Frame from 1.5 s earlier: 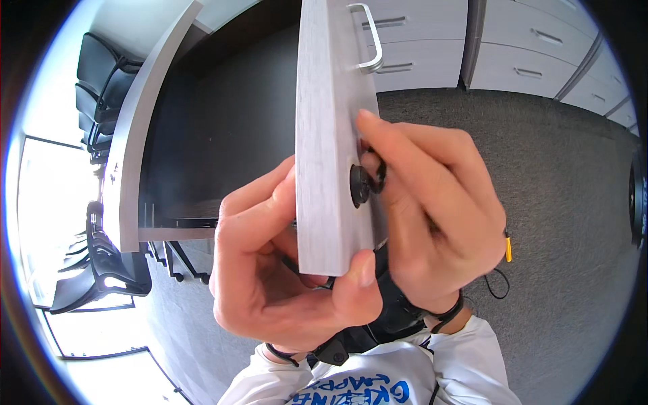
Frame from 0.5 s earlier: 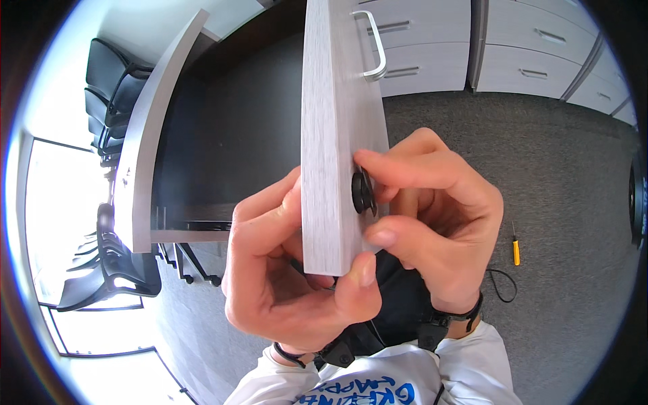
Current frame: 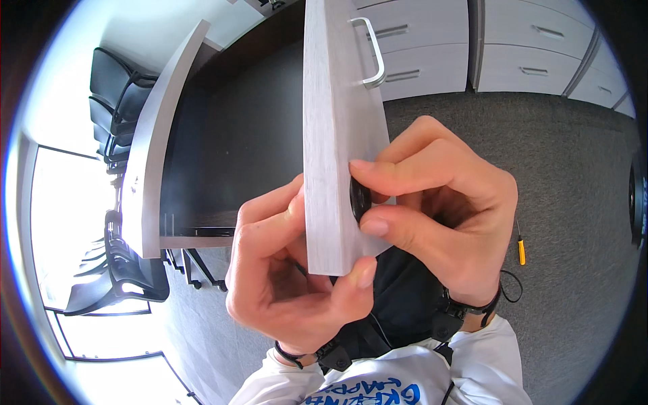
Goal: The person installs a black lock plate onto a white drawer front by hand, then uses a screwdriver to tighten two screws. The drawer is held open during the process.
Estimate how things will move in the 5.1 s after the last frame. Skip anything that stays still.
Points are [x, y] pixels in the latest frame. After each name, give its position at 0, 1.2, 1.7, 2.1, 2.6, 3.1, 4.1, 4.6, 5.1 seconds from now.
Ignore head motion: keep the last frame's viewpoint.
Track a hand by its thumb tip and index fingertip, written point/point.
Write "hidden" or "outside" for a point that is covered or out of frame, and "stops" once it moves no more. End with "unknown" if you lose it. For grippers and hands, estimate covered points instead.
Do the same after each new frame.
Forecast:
black drawer lock with oval plate: [357, 197] [331, 172] [322, 172] [339, 173] [331, 184] [323, 194] [332, 195] [318, 199] [322, 205]
black lock trim ring: [361, 197] [341, 180] [324, 175] [338, 173] hidden hidden hidden hidden hidden
bunch of black-headed keys: hidden hidden hidden [449, 241] [511, 192] [490, 218] stops
left hand: [383, 255]/[299, 194] [305, 231]/[277, 188] [320, 209]/[279, 179] [342, 214]/[295, 179] [341, 219]/[293, 185] [354, 236]/[300, 182] [350, 223]/[291, 145] [356, 237]/[278, 147] [350, 231]/[291, 160]
right hand: [367, 230]/[358, 176] [351, 206]/[361, 176] [346, 204]/[336, 172] [489, 159]/[451, 155] [530, 179]/[521, 170] [519, 161]/[513, 148] [343, 253]/[381, 72] [323, 250]/[416, 63] [315, 252]/[414, 66]

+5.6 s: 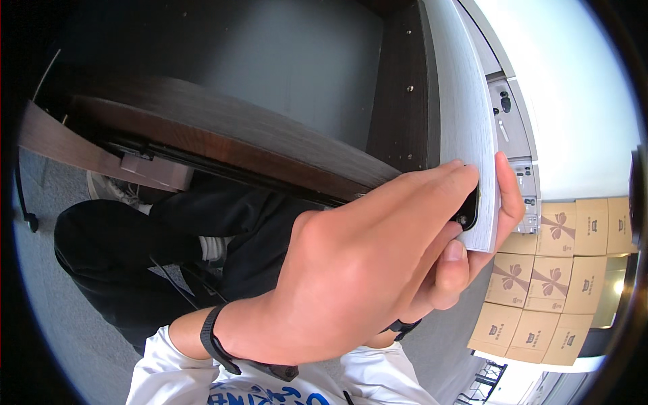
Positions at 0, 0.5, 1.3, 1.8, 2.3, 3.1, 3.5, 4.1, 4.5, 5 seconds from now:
black drawer lock with oval plate: [469, 208] [470, 203] [468, 205] [463, 193] [459, 184] [450, 177] [450, 178] [447, 181] [451, 183] [461, 215]
left hand: [436, 230]/[469, 171] [435, 230]/[461, 183] [436, 228]/[465, 158] [426, 222]/[446, 116] [422, 225]/[441, 125] unknown
right hand: [464, 239]/[502, 159] [461, 242]/[505, 158] [459, 241]/[505, 160] [477, 213]/[499, 154] [462, 205]/[484, 161] [452, 200]/[483, 154] [448, 194]/[481, 153] [442, 198]/[476, 158] [441, 201]/[484, 154] [431, 198]/[486, 155]

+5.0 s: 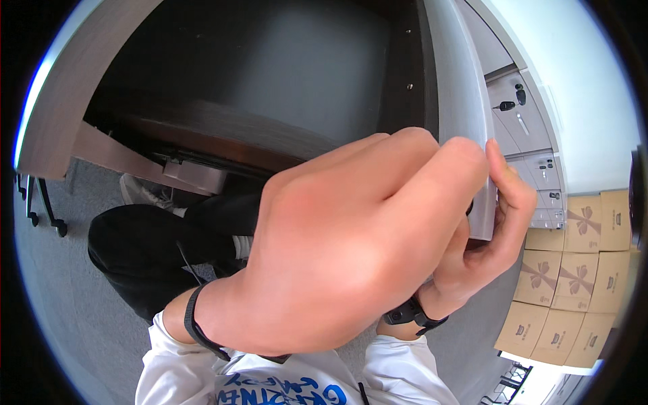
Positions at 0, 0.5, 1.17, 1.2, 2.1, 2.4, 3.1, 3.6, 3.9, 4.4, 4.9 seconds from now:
black drawer lock with oval plate: [470, 206] [462, 161] [457, 166] [456, 165] [458, 159] [458, 181] [461, 178] [463, 178] [464, 181] [468, 186] [471, 189]
left hand: [414, 187]/[444, 173] [421, 197]/[447, 181] [438, 225]/[455, 204] [437, 221]/[454, 202] [435, 203]/[458, 183] [421, 202]/[434, 184] [427, 206]/[446, 190] [433, 208]/[450, 190] [436, 213]/[449, 192] [437, 228]/[458, 201] [443, 235]/[457, 205]
right hand: [442, 191]/[490, 148] [425, 205]/[486, 150] [413, 215]/[489, 148] [414, 215]/[487, 146] [420, 205]/[488, 140] [419, 205]/[490, 140] [426, 207]/[491, 143] [438, 248]/[495, 136] [519, 207]/[489, 126] [477, 232]/[473, 171] [479, 234]/[469, 170]

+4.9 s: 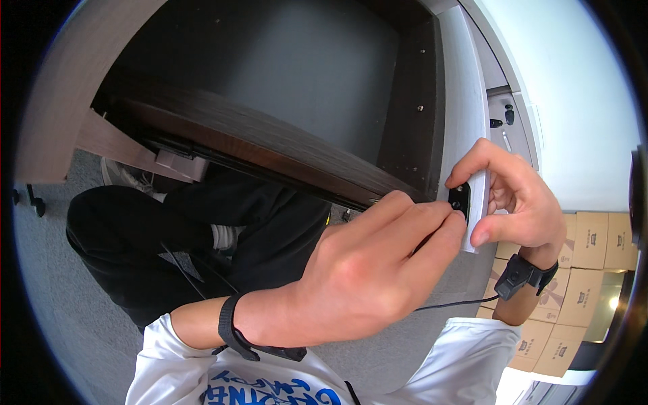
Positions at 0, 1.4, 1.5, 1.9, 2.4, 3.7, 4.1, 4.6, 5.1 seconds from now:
black drawer lock with oval plate: [460, 202] [457, 198] [456, 199] [456, 205] [453, 206] [457, 205] [473, 191] [477, 193] [472, 196]
left hand: [430, 242]/[447, 216] [419, 229]/[435, 214] [418, 227]/[434, 214] [405, 225]/[420, 216] [415, 268]/[424, 260] [406, 293]/[407, 295] [423, 281]/[423, 285] [426, 284]/[425, 286] [411, 290]/[424, 278]
right hand: [463, 244]/[459, 185] [478, 227]/[446, 185] [476, 228]/[445, 185] [477, 224]/[446, 182] [475, 221]/[440, 181] [473, 196]/[456, 152] [492, 185]/[471, 153] [484, 187]/[473, 165] [479, 189]/[469, 168]

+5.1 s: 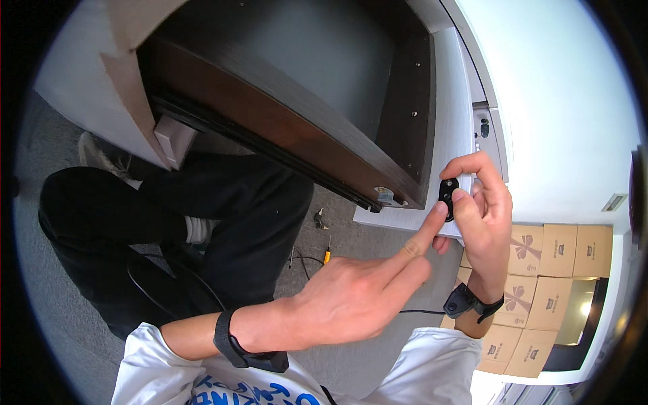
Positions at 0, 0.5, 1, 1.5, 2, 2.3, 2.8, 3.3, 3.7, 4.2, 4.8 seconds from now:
small brass screw: [429, 220] [429, 220] [429, 220] [442, 215] [441, 212] hidden hidden hidden hidden hidden hidden
left hand: [391, 283]/[403, 270] [391, 284]/[397, 274] [395, 274]/[403, 267] [414, 231]/[424, 217] [413, 235]/[413, 230] [415, 234]/[418, 225] [414, 228]/[422, 213] [415, 221]/[422, 211] stops
right hand: [454, 192]/[446, 173] [452, 195]/[438, 186] [451, 195]/[435, 184] [453, 192]/[440, 163] [452, 191]/[435, 161] [452, 190]/[433, 149] [453, 192]/[435, 140] [454, 194]/[441, 137] [454, 192]/[447, 128] [451, 196]/[445, 131] [452, 198]/[443, 133]

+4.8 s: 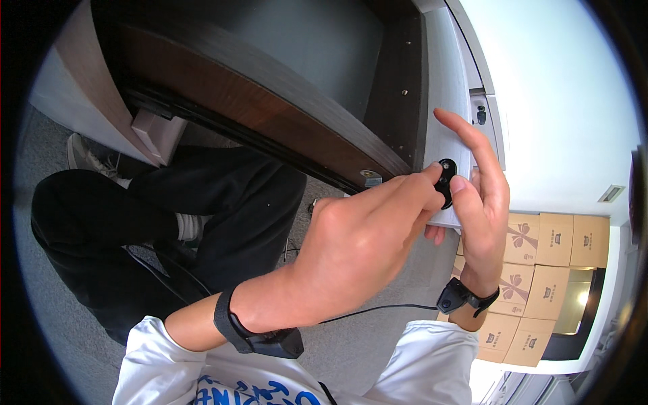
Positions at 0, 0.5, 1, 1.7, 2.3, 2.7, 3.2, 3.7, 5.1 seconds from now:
black drawer lock with oval plate: [446, 182] [445, 182] [444, 182] [442, 181] [439, 171] [441, 174] [442, 180] [442, 178] [438, 165]
left hand: [423, 206]/[429, 195] [417, 206]/[424, 195] [420, 205]/[422, 194] [412, 204]/[429, 191] [410, 204]/[431, 195] [417, 205]/[436, 200] [413, 197]/[430, 191] [406, 200]/[425, 195] [424, 202]/[463, 194]
right hand: [458, 183]/[447, 114] [450, 165]/[431, 122] [452, 151]/[434, 110] [455, 163]/[432, 115] [456, 160]/[431, 112] [456, 158]/[434, 109] [449, 154]/[437, 108] [449, 150]/[435, 101] [452, 155]/[434, 110]

